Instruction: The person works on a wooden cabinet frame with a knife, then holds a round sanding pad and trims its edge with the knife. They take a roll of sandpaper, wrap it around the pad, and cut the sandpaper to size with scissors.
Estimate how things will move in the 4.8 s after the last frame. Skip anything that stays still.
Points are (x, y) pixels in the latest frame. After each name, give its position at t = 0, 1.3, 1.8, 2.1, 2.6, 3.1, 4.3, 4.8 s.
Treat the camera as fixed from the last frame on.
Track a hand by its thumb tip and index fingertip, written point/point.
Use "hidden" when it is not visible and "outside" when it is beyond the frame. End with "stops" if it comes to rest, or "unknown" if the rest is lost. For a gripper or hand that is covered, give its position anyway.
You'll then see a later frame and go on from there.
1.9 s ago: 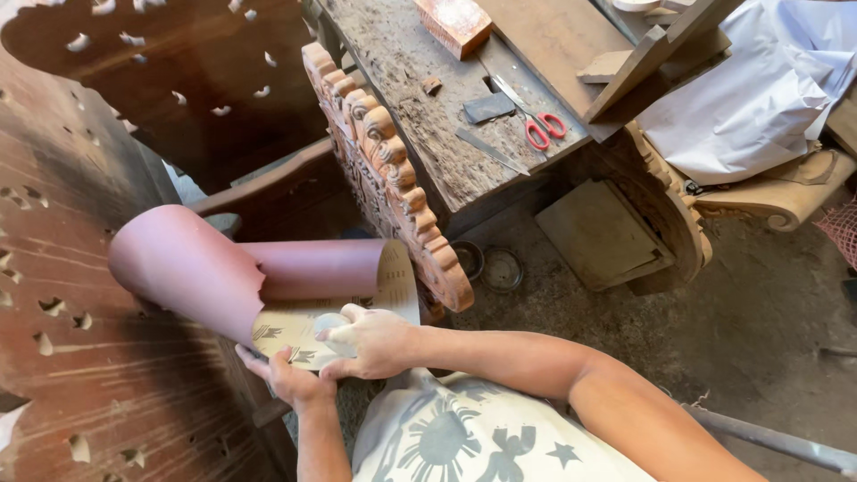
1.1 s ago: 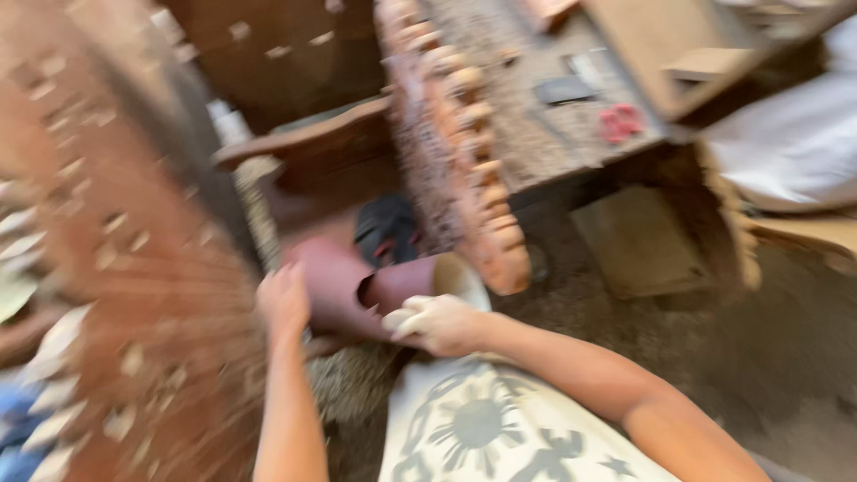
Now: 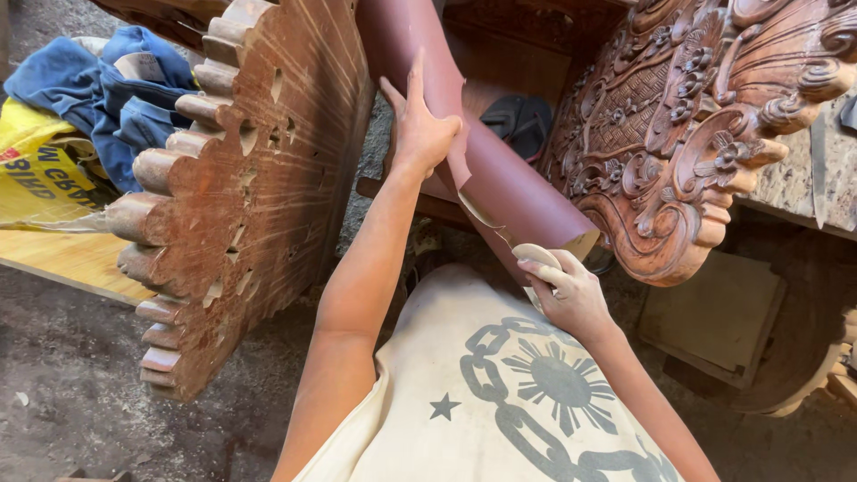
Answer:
maroon sandpaper roll: (475, 154) (495, 123) (454, 133) (459, 126) (489, 90) (494, 61) (465, 144) (436, 72)
round white sanding pad: (536, 258) hidden hidden (488, 169) (515, 227) (502, 241) (571, 227) (442, 164)
left hand: (452, 127)/(418, 47) (507, 150)/(459, 88) (476, 141)/(393, 97) (448, 149)/(387, 94) (441, 119)/(400, 40) (414, 72)/(404, 7) (391, 163)/(402, 146) (434, 180)/(443, 161)
right hand: (527, 278)/(523, 263) (511, 117)/(505, 116) (451, 187)/(452, 149) (480, 214)/(485, 162) (500, 254)/(509, 218) (489, 274)/(499, 235) (546, 248)/(569, 217) (404, 209)/(426, 168)

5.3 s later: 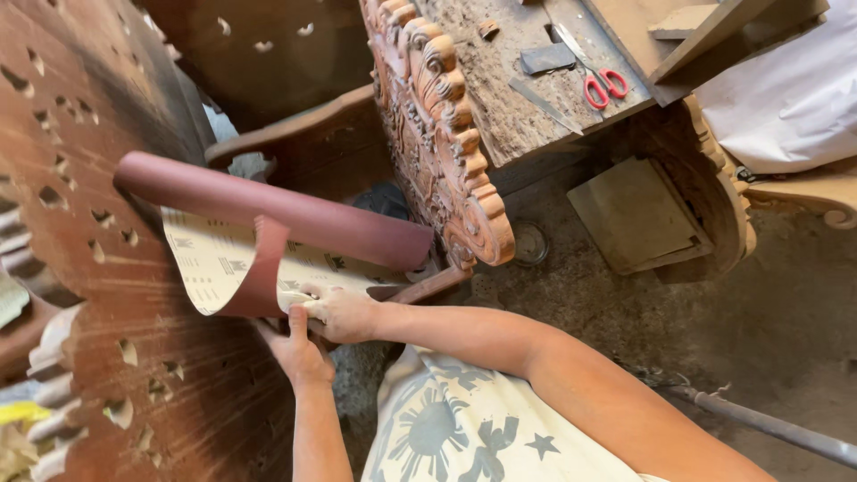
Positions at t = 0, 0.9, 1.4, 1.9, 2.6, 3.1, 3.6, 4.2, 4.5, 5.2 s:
maroon sandpaper roll: (268, 234) (261, 245) (258, 296) (218, 302) (229, 300) (316, 290) (369, 352) (387, 314) stops
round white sanding pad: (297, 300) (345, 271) (421, 249) (406, 226) (395, 220) (406, 143) (401, 236) (395, 371) (396, 384) (423, 382)
left hand: (291, 309)/(249, 297) (264, 346)/(204, 323) (219, 380)/(167, 348) (100, 405)/(46, 374) (140, 459)/(98, 420) (369, 419)/(341, 404) (402, 424)/(389, 410) (421, 412)/(414, 399) (419, 400)/(406, 389) (419, 407)/(415, 383)
right hand: (309, 329)/(286, 311) (348, 303)/(332, 278) (402, 286)/(412, 235) (389, 266)/(402, 210) (389, 266)/(389, 212) (393, 196)/(396, 138) unknown

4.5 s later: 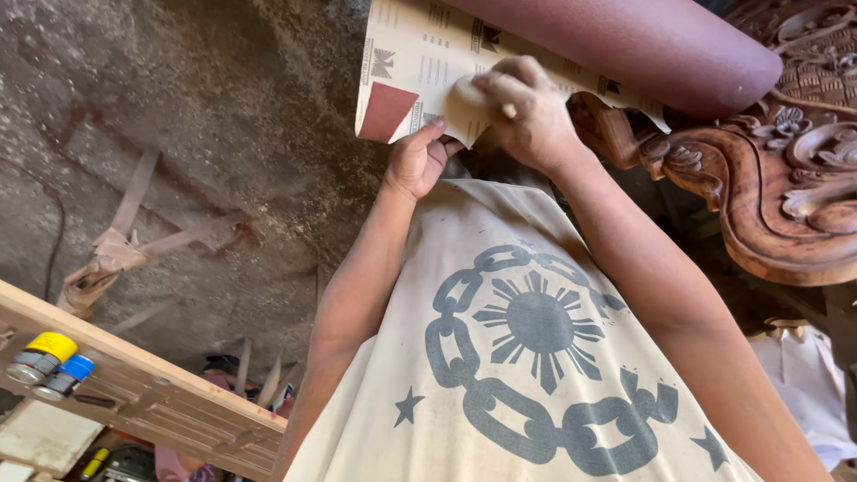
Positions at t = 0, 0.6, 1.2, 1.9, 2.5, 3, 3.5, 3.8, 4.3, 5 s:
maroon sandpaper roll: (542, 47) (548, 55) (554, 65) (559, 76) stops
round white sanding pad: (475, 98) (466, 125) (457, 120) stops
left hand: (440, 123)/(443, 98) (431, 124)/(450, 107) (428, 123)/(443, 108) (424, 126)/(430, 106) (420, 115)/(440, 103) (411, 112)/(429, 102) stops
right hand: (492, 108)/(480, 81) (478, 132)/(470, 87) (469, 123)/(467, 84) (468, 107)/(465, 75) (456, 126)/(457, 91) stops

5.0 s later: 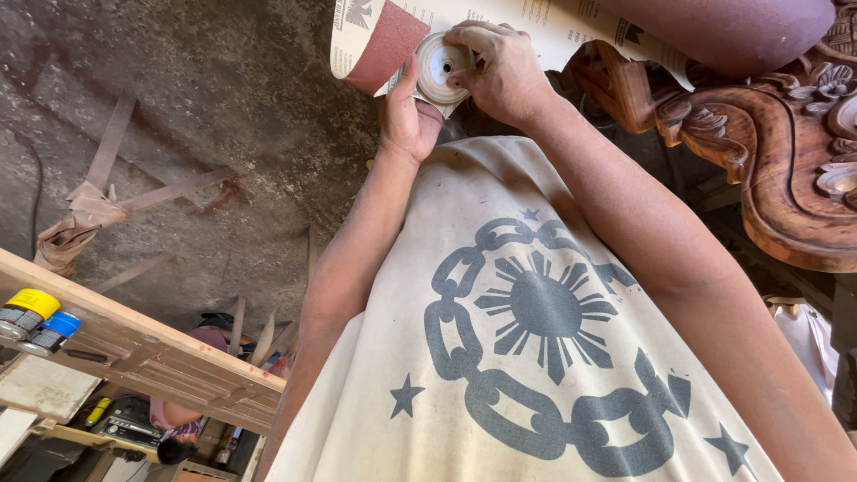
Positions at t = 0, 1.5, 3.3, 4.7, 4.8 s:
maroon sandpaper roll: (569, 20) outside outside (427, 8) (428, 8)
round white sanding pad: (446, 68) (405, 46) (456, 65) (439, 70) (442, 70)
left hand: (408, 56)/(433, 43) (402, 57)/(388, 4) (449, 66)/(444, 42) (430, 71)/(432, 52) (433, 71)/(432, 45)

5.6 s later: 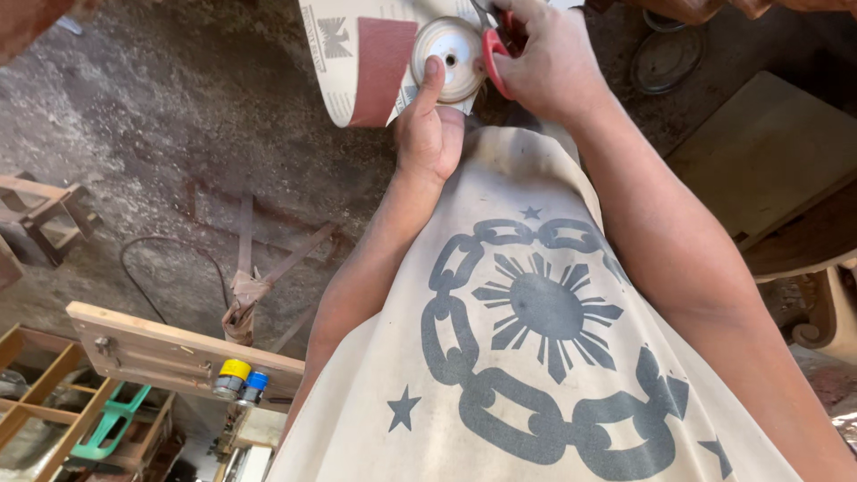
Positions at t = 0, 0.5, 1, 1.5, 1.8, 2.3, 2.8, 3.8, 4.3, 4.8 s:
maroon sandpaper roll: (388, 37) (383, 36) (378, 34) (380, 34) (393, 30) (396, 20) stops
round white sanding pad: (449, 60) (445, 59) (438, 61) (440, 59) (455, 52) (463, 39) (464, 43) (457, 45) (464, 42) (463, 38)
red-handled scissors: (490, 33) (484, 35) (477, 32) (484, 34) (542, 124) (502, 126) (492, 119) (489, 123) (489, 116) (485, 116)
left hand: (433, 67)/(443, 48) (428, 64)/(432, 39) (421, 65)/(427, 43) (427, 66)/(427, 42) (439, 60)/(440, 34) (449, 50)/(450, 21) (450, 54)/(447, 28) (442, 60)/(443, 37) (448, 54)/(451, 30) (448, 50)/(453, 28)
right hand: (482, 45)/(494, 24) (480, 45)/(483, 20) (472, 47)/(481, 28) (474, 50)/(488, 16) (529, 165)/(519, 125) (499, 155)/(486, 120) (492, 136)/(470, 103) (486, 140)/(470, 119) (482, 134)/(471, 105) (475, 132)/(465, 117)

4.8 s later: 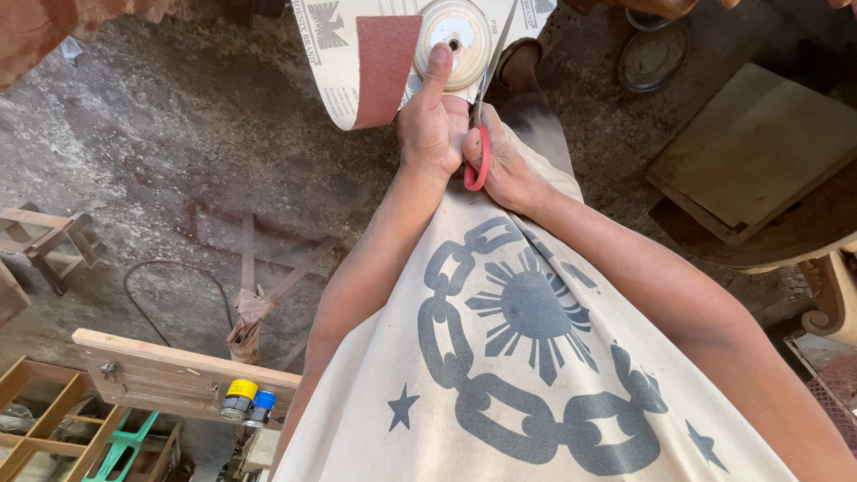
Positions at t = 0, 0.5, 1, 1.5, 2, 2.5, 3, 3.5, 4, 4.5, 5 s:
maroon sandpaper roll: (391, 33) (391, 30) (389, 30) (385, 26) (386, 27) (389, 31) (380, 35) (379, 29) (375, 28) (372, 40) (382, 29)
round white sanding pad: (453, 44) (449, 48) (447, 50) (443, 54) (442, 54) (448, 49) (443, 48) (442, 48) (436, 54) (425, 65) (418, 76)
left hand: (438, 56)/(442, 35) (436, 58)/(436, 39) (433, 60)/(435, 46) (429, 63)/(429, 49) (429, 63)/(432, 50) (433, 58)/(437, 46) (429, 58)/(432, 40) (430, 57)/(434, 44) (423, 59)/(428, 46) (415, 73)/(417, 57) (409, 82)/(411, 69)
right hand: (469, 133)/(459, 121) (466, 129)/(461, 137) (464, 123)/(460, 136) (458, 126)/(454, 127) (459, 125)/(458, 128) (468, 123)/(461, 119) (471, 119)/(460, 119) (473, 119)/(462, 118) (477, 117)/(456, 116) (471, 123)/(449, 133) (469, 120)/(442, 128)

